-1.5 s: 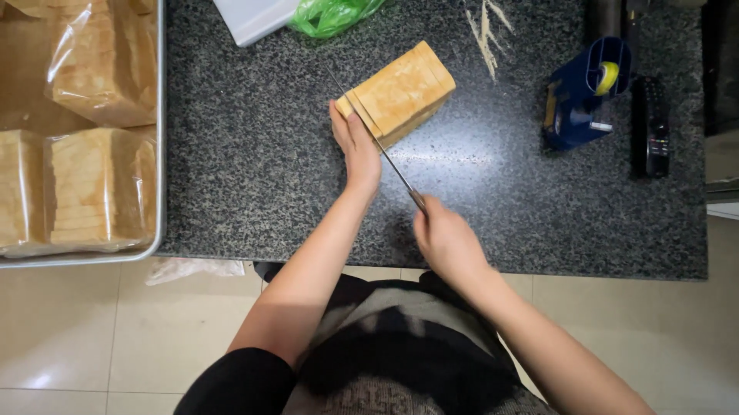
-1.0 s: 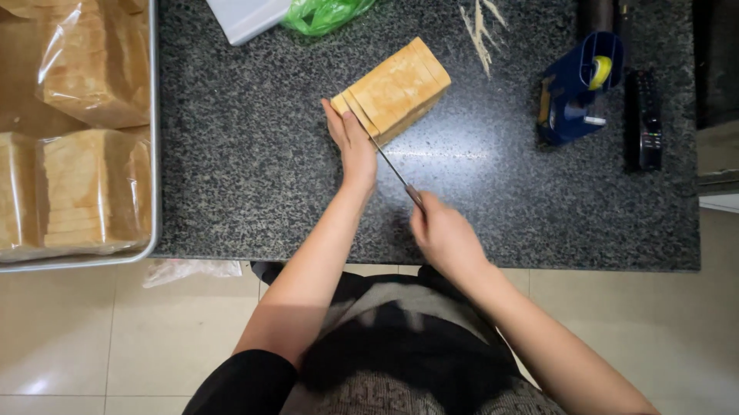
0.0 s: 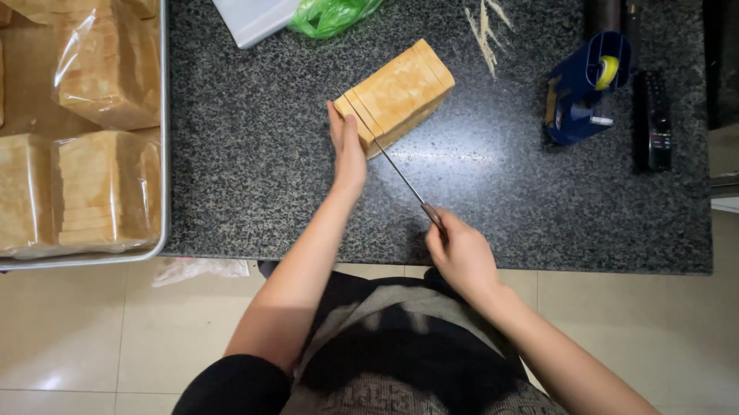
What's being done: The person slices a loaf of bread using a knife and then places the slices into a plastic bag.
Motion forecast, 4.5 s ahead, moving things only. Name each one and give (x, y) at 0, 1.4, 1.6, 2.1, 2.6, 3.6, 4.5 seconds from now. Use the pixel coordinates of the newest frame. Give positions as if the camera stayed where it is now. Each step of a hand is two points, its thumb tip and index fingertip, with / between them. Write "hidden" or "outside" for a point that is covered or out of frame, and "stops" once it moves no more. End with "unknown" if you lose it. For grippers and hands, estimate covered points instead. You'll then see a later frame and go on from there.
bread knife with wooden handle: (403, 179) (380, 155) (381, 153) (389, 162) (406, 186) (401, 181) (389, 164)
left hand: (347, 116)/(329, 101) (365, 158)/(332, 110) stops
right hand: (433, 228)/(432, 213) (398, 190)/(397, 164) (400, 191)/(397, 168) (408, 199)/(402, 173) (435, 237)/(432, 210) (428, 225)/(425, 200) (411, 202)/(407, 178)

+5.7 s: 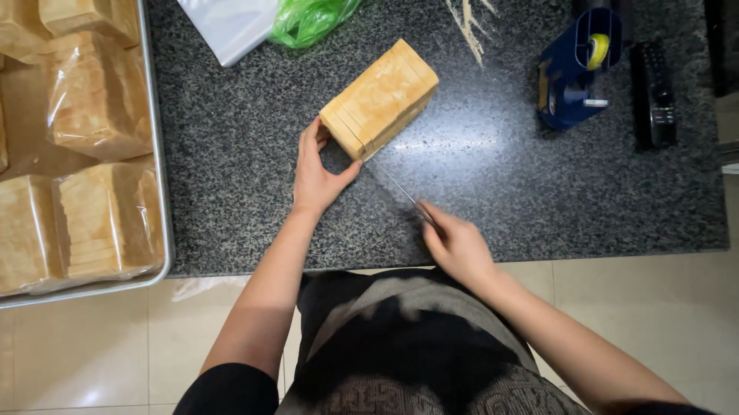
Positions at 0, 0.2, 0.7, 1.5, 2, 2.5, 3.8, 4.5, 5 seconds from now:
bread knife with wooden handle: (396, 184) (406, 194) (382, 166) (380, 165) (377, 162) (397, 189) (372, 161) stops
right hand: (428, 228)/(422, 203) (440, 239)/(434, 213) (408, 201)/(403, 178) (405, 198)/(397, 176) (403, 198)/(397, 177) (432, 233)/(426, 210) (399, 195)/(394, 172) (394, 192)/(389, 169) (405, 202)/(399, 183)

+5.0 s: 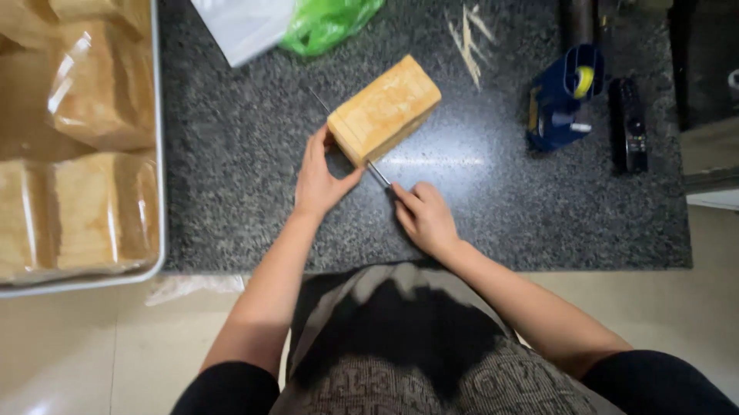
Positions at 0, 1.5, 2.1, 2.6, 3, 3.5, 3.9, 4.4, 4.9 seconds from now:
loaf of bread: (383, 110) (377, 123) (293, 63) (302, 101) (281, 67) (292, 84) (292, 75) (278, 83) (260, 152)
bread knife with wooden handle: (372, 167) (451, 106) stops
left hand: (362, 168)/(328, 123) (343, 125)/(345, 123) (274, 103)/(232, 80) (242, 119)/(252, 107) (215, 87)/(223, 65) (230, 93)/(244, 86) (224, 96)/(233, 93) (230, 106)/(243, 91) (250, 177)/(273, 157)
right hand: (397, 207)/(393, 188) (401, 74)/(414, 92) (341, 52)/(344, 42) (358, 69)/(356, 59) (338, 27)/(331, 17) (341, 55)/(339, 51) (351, 47)/(350, 45) (301, 91)/(315, 52) (394, 148)/(396, 124)

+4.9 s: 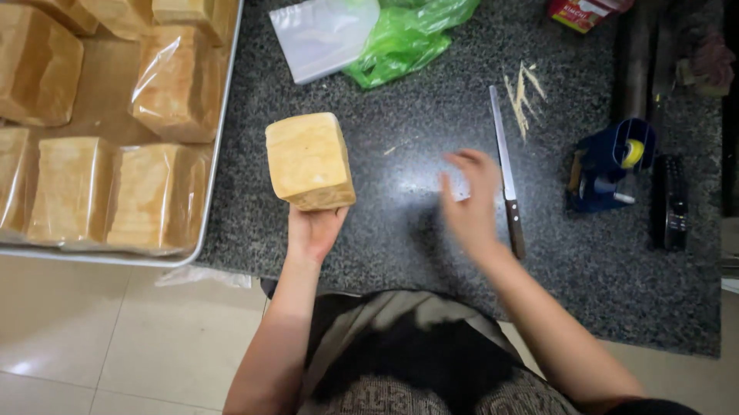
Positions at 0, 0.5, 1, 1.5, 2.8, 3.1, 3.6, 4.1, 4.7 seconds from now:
loaf of bread: (309, 161) (308, 187) (267, 189) (251, 189) (286, 195) (299, 193) (335, 179) (368, 162) (376, 164)
bread knife with wooden handle: (507, 173) (503, 172) (431, 280) (514, 184) (372, 192) (391, 168) (472, 136) (538, 139) (554, 137)
left hand: (296, 183)/(320, 167) (293, 205)/(315, 190) (266, 204)/(289, 187) (252, 208)/(277, 188) (285, 208)/(306, 189) (296, 201)/(318, 185) (331, 188)/(350, 175) (364, 173)/(381, 163) (370, 179)/(391, 168)
right hand: (443, 181)/(449, 159) (508, 200)/(512, 192) (458, 288)/(446, 277) (531, 204)/(529, 196) (381, 208)/(378, 198) (395, 186)/(392, 174) (471, 159)/(472, 150) (534, 171)/(537, 165) (551, 163)/(550, 156)

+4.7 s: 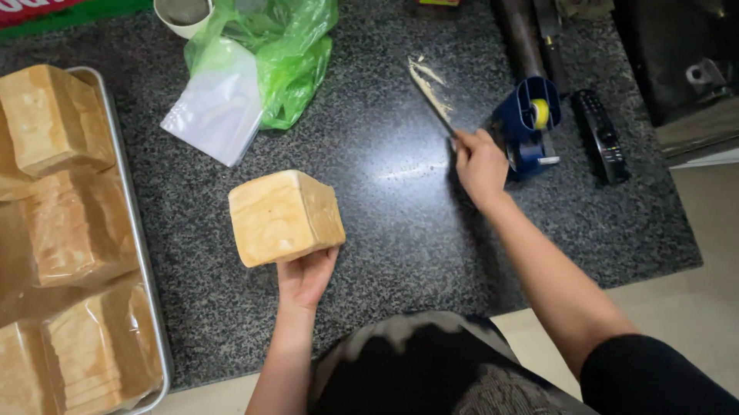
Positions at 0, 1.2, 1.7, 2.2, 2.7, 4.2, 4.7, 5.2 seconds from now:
loaf of bread: (285, 218) (371, 210) (355, 209) (354, 211) (348, 220) (354, 211) stops
bread knife with wooden handle: (446, 122) (459, 152) stops
left hand: (283, 238)/(304, 212) (337, 229)/(333, 210) (306, 215)/(334, 200) (300, 196)/(339, 184) (329, 235)/(302, 191) (285, 218)/(339, 204) (273, 203)/(319, 188) (284, 197)/(337, 180)
right hand: (460, 142)/(457, 135) (402, 180)/(365, 180) (389, 179)/(352, 190) (375, 162)/(337, 179) (380, 207)/(368, 166) (396, 171)/(370, 199) (412, 214)/(373, 235) (401, 208)/(354, 194)

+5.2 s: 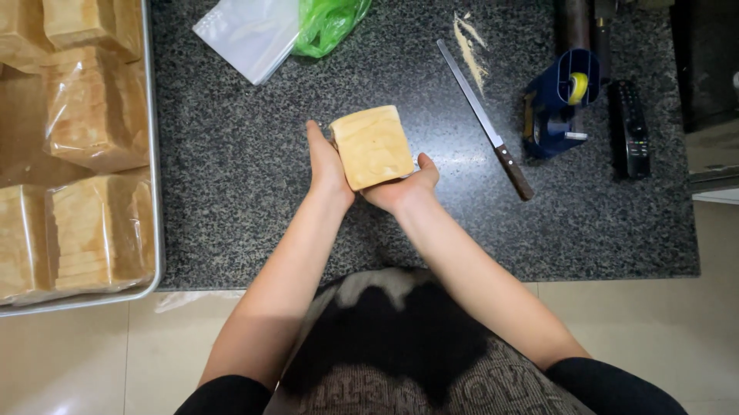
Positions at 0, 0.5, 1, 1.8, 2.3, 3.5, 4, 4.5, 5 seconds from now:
loaf of bread: (372, 148) (376, 149) (374, 142) (348, 100) stops
clear plastic bag: hidden hidden hidden (260, 27) (263, 19) outside (282, 226) (280, 184) (394, 292)
left hand: (310, 123)/(363, 119) (317, 137)/(359, 135) (326, 124)/(364, 117) (238, 51)/(236, 53) (247, 47)/(249, 50) outside (171, 221)/(113, 162) (214, 188)/(219, 172) (270, 404)/(242, 345)
right hand: (420, 155)/(376, 135) (448, 137)/(424, 147) (400, 102)/(364, 117) (404, 108)/(415, 109) (395, 134)/(417, 101) (366, 15)/(339, 22) (264, 202)/(258, 196) (322, 173)/(316, 165) (565, 255)/(543, 248)

